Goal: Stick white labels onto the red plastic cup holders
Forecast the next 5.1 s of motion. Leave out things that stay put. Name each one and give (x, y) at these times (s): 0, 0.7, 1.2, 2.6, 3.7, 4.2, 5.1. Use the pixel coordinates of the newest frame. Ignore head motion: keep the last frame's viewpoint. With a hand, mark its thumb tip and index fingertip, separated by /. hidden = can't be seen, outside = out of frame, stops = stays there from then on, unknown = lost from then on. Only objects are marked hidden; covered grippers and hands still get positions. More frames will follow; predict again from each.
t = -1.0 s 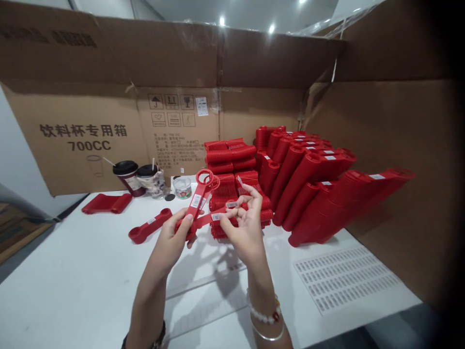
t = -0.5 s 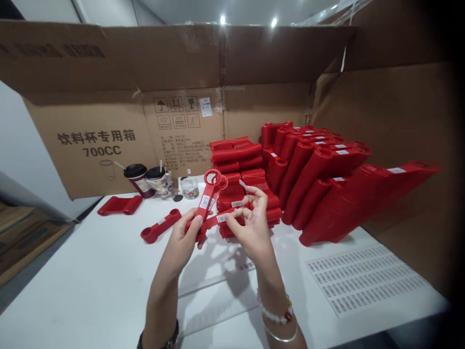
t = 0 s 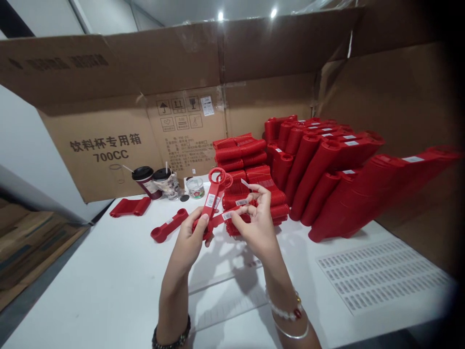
white barcode label: (242, 202) (241, 202) (245, 176) (227, 212) (224, 211) stops
white barcode label: (245, 182) (243, 184) (259, 169) (247, 179) (238, 184) (239, 174) (283, 174)
left hand: (208, 212)/(215, 215) (207, 212)/(215, 212) (203, 214)/(211, 212) (210, 211)/(216, 214) (208, 210)/(215, 210) (203, 210)/(211, 210) (205, 211)/(213, 206)
right hand: (233, 212)/(248, 189) (234, 213)/(245, 190) (227, 207)/(245, 181) (232, 207)/(249, 185) (229, 207)/(241, 190) (225, 207)/(240, 180) (246, 202)/(280, 180)

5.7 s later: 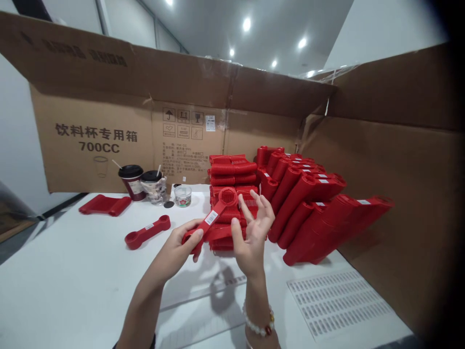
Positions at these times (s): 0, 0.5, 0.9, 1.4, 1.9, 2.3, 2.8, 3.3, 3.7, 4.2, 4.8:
bunch of red plastic cup holders: (211, 220) (202, 211) (205, 211) (207, 212) (201, 212) (190, 210) (189, 266) (186, 270) (185, 273) stops
white barcode label: (211, 217) (203, 208) (205, 207) (207, 210) (201, 209) (188, 207) (184, 265) (182, 268) (180, 271) (181, 271) (177, 275)
white barcode label: (254, 194) (222, 217) (219, 223) (219, 223) (215, 222) (212, 220) (200, 261) (198, 264) (197, 266) (197, 266) (202, 273)
left hand: (206, 226)/(212, 223) (200, 218)/(204, 225) (201, 219)/(204, 226) (203, 220)/(208, 220) (196, 221)/(204, 219) (184, 222)/(193, 221) (190, 276)/(193, 276) unknown
right hand: (237, 219)/(260, 197) (229, 216)/(228, 218) (224, 221)/(226, 228) (224, 221)/(225, 225) (216, 216)/(222, 224) (231, 215)/(240, 204) (232, 281)/(229, 273) (236, 280)/(232, 276) (240, 281)/(230, 271) (245, 283)/(229, 254) (230, 253)/(240, 228)

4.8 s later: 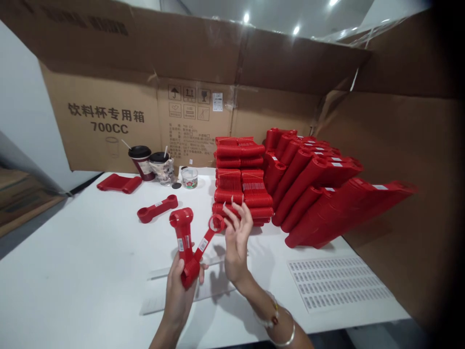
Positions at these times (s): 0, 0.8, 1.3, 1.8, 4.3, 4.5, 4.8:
bunch of red plastic cup holders: (187, 245) (199, 276) (145, 199) (154, 204) stops
stack of red plastic cup holders: (119, 183) (119, 183) (119, 183) (119, 183) (211, 235) (203, 229) (207, 224)
white barcode label: hidden hidden hidden hidden (222, 234) (216, 232) (210, 216)
left hand: (186, 256)/(194, 251) (201, 262)/(210, 263) (155, 203)/(150, 205) (160, 204)/(156, 202) (215, 208)/(219, 226) (208, 199)/(215, 221) (210, 198)/(213, 213)
right hand: (229, 228)/(241, 206) (186, 225)/(192, 198) (229, 204)/(243, 190) (244, 200)/(263, 188) (223, 229)/(228, 203) (220, 229)/(220, 194) (210, 212)/(209, 177)

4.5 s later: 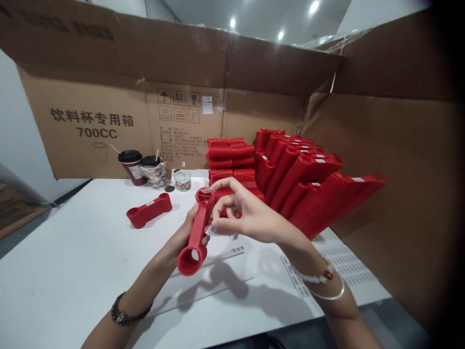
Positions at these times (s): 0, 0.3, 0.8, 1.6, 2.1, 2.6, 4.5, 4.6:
stack of red plastic cup holders: (197, 231) (199, 225) (197, 224) (199, 223) (190, 223) (190, 226) (73, 255) (75, 255)
white barcode label: (209, 231) (203, 217) (201, 216) (202, 216) (193, 215) (196, 216) (75, 243) (75, 244)
left hand: (201, 201)/(209, 222) (203, 200)/(207, 215) (204, 201)/(207, 214) (207, 202)/(207, 215) (200, 201)/(203, 218) (191, 206)/(203, 224) (81, 247)/(71, 246) (84, 246)/(72, 248)
right hand: (213, 228)/(211, 195) (203, 213)/(201, 180) (204, 203)/(196, 179) (201, 212)/(198, 180) (199, 208)/(183, 171) (205, 187)/(203, 144) (199, 261)/(199, 256) (197, 263)/(197, 256)

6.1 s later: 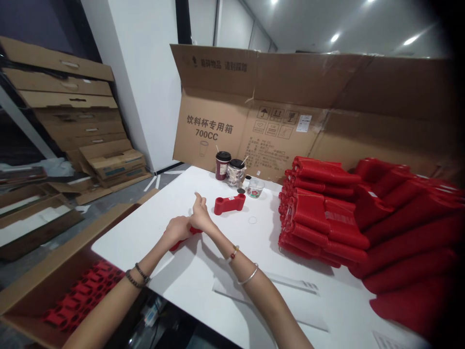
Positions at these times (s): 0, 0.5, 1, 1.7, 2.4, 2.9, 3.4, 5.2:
right hand: (192, 218)/(195, 193) (212, 213)/(212, 206) (195, 210)/(191, 216) (197, 216)/(191, 221) (202, 202)/(205, 195) (198, 202)/(209, 187) (198, 238)/(209, 192) unknown

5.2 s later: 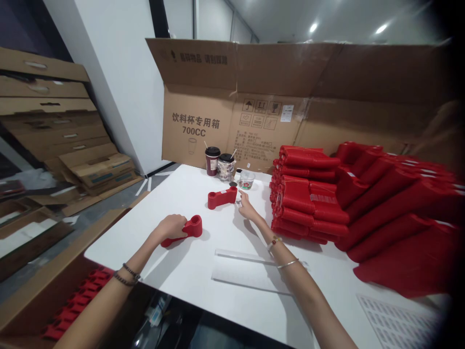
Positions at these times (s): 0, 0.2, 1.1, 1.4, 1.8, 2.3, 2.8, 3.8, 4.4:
thin bunch of red plastic cup holders: hidden hidden hidden hidden hidden (202, 213) (290, 205) (280, 209) (275, 192)
white barcode label: hidden hidden hidden hidden hidden (198, 214) (291, 206) (284, 202) (277, 186)
left hand: (185, 233)/(181, 233) (185, 233)/(181, 233) (186, 233)/(182, 233) (187, 235)/(183, 233) (181, 232)/(181, 226) (202, 217)/(200, 217) (276, 208)/(271, 207) (280, 214)/(272, 217) (281, 199)/(271, 210)

